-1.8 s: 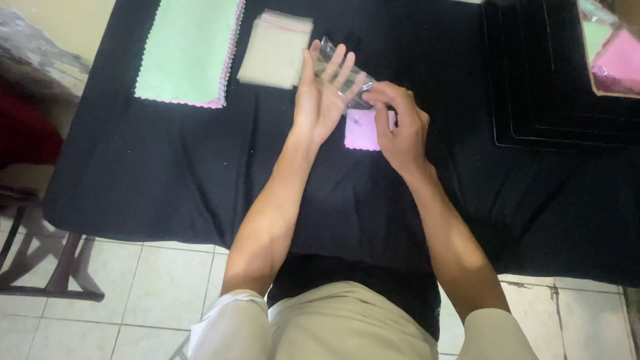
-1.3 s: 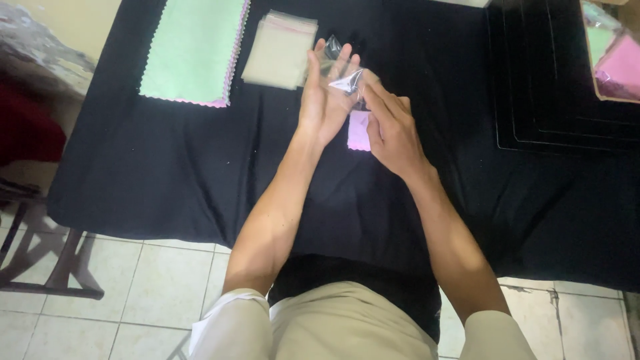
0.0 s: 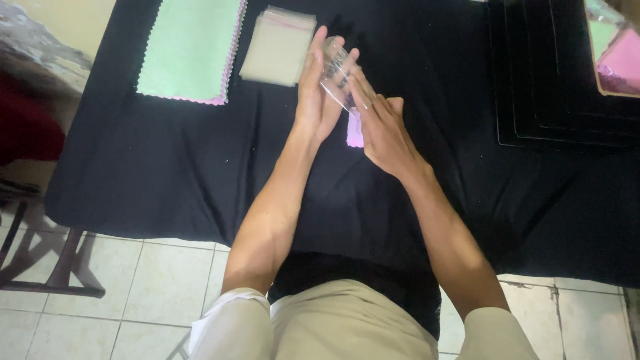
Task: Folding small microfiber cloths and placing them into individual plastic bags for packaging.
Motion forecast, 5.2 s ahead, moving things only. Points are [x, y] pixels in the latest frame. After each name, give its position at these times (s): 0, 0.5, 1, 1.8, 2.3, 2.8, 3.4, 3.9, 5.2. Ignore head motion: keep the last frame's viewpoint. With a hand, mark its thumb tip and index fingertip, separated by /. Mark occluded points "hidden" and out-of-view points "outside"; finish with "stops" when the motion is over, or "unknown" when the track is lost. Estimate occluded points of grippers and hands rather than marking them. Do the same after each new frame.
clear plastic bag: [343, 76] [342, 78] [330, 79] [321, 79] [321, 86] [325, 84] [328, 86] [314, 92] [333, 83]
folded purple cloth: [356, 130] [356, 130] [356, 130] [377, 129] [376, 102] [354, 111] [353, 110] [317, 106] [329, 85]
left hand: [317, 53]/[324, 29] [320, 54]/[325, 31] [289, 48]/[302, 34] [275, 49]/[297, 36] [279, 51]/[301, 49] [284, 52]/[311, 49] [270, 75]/[308, 42] [239, 78]/[282, 52] [295, 58]/[332, 31]
right hand: [367, 115]/[351, 80] [363, 121]/[337, 100] [391, 101]/[379, 88] [382, 124]/[381, 116] [388, 104]/[392, 97] [367, 113]/[364, 113] [353, 104]/[363, 107] [331, 139]/[321, 114] [340, 132]/[333, 91]

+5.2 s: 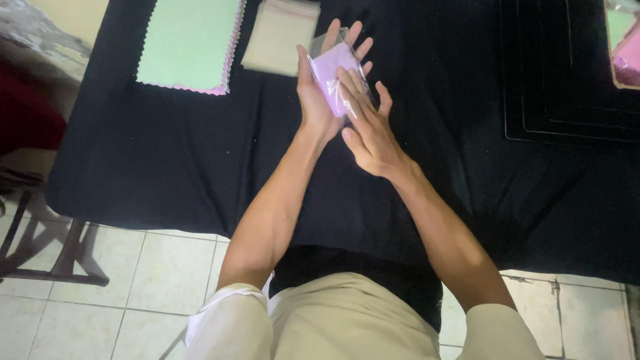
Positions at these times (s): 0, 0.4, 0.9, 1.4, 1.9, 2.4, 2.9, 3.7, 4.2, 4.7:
clear plastic bag: [338, 74] [345, 75] [345, 78] [341, 78] [333, 73] [334, 67] [370, 37] [401, 68] [396, 68] [393, 73]
folded purple cloth: [336, 77] [343, 70] [342, 72] [339, 74] [330, 68] [319, 62] [355, 40] [391, 85] [387, 84] [385, 90]
left hand: [299, 48]/[337, 20] [313, 51]/[349, 26] [305, 55]/[352, 30] [328, 61]/[347, 37] [317, 53]/[338, 32] [295, 55]/[298, 37] [353, 58]/[320, 29] [376, 62]/[382, 51] [369, 62]/[374, 54] [367, 63]/[370, 58]
right hand: [345, 125]/[338, 83] [351, 117]/[346, 76] [353, 114]/[344, 74] [352, 115]/[342, 78] [352, 121]/[341, 84] [377, 118]/[366, 86] [390, 87]/[391, 57] [409, 85]/[428, 50] [421, 72]/[415, 69] [416, 78]/[416, 70]

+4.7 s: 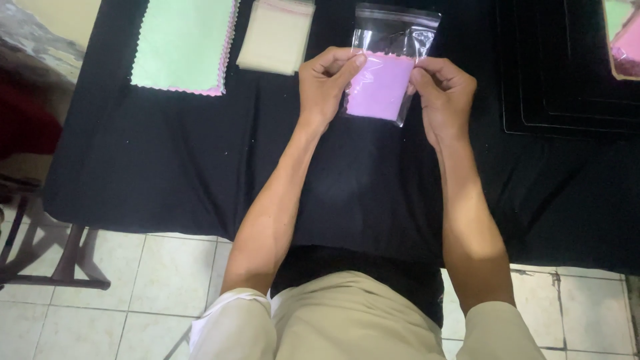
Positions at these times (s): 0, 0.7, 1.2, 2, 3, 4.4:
clear plastic bag: [388, 68] [391, 80] [385, 102] [400, 48] [390, 87] [380, 75]
folded purple cloth: [380, 86] [385, 96] [385, 106] [399, 49] [389, 89] [380, 77]
left hand: [361, 59]/[364, 54] [367, 65]/[376, 60] [363, 77]/[376, 72] [364, 58]/[368, 48] [378, 89]/[383, 55] [395, 69]/[391, 63]
right hand: [411, 73]/[411, 65] [413, 72]/[412, 63] [415, 82]/[412, 76] [422, 66]/[413, 61] [423, 71]/[412, 70] [394, 75]/[397, 55]

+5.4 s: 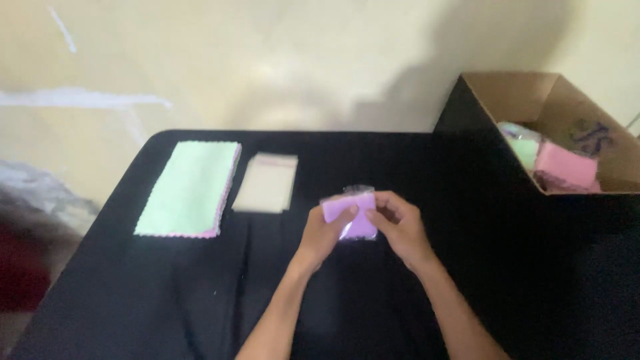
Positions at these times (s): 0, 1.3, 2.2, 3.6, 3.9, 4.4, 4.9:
clear plastic bag: [352, 212] [341, 211] [394, 162] [540, 175] stops
folded purple cloth: [352, 214] [341, 213] [394, 162] [540, 175] stops
left hand: [358, 208]/[356, 205] [353, 209]/[347, 207] [313, 195]/[333, 196] [351, 224]/[351, 220] stops
right hand: [366, 214]/[363, 201] [363, 221]/[364, 203] [406, 193]/[406, 166] [559, 161]/[547, 162] [580, 155]/[565, 149] [592, 155]/[579, 148] [505, 133]/[505, 138]

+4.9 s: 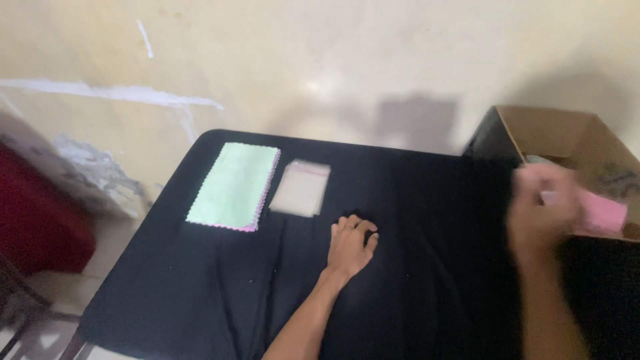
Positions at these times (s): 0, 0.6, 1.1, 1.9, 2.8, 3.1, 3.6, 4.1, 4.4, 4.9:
green and pink two-sided cloth: [234, 186] [234, 186] [234, 186] [231, 189] [242, 189] [303, 220] [391, 235] [389, 237] [384, 222] [372, 276]
left hand: [375, 235]/[376, 230] [376, 236]/[373, 232] [372, 236]/[371, 232] [361, 219]/[363, 217] [346, 209]/[351, 207] [323, 189]/[336, 183] [337, 200]/[348, 194] [352, 234]/[352, 226] [344, 204]/[341, 201] [326, 240]/[327, 236]
right hand: [531, 169]/[530, 174] [260, 247]/[252, 231] [259, 248]/[250, 233] [251, 210]/[246, 197] [263, 208]/[260, 208] [342, 200]/[344, 197] [435, 198]/[433, 193] [432, 210]/[430, 198] [444, 214]/[439, 197] [439, 249]/[433, 236]

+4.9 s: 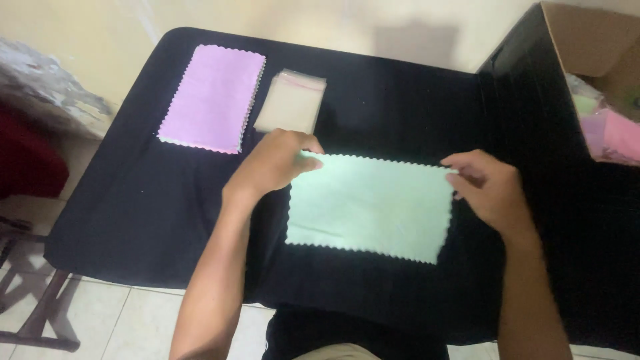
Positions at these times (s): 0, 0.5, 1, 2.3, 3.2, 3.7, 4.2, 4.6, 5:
green and pink two-sided cloth: [370, 206] [370, 178] [387, 129] [375, 179] stops
left hand: [319, 164]/[321, 160] [323, 138]/[330, 132] [333, 126]/[340, 115] [346, 141]/[350, 136] [361, 168]/[349, 142] [374, 165]/[359, 138] [413, 179]/[398, 155] [357, 163]/[343, 142] [354, 165]/[340, 143]
right hand: [448, 178]/[443, 164] [437, 153]/[432, 142] [465, 137]/[462, 132] [420, 152]/[416, 148] [375, 175]/[374, 152] [404, 177]/[407, 154] stops

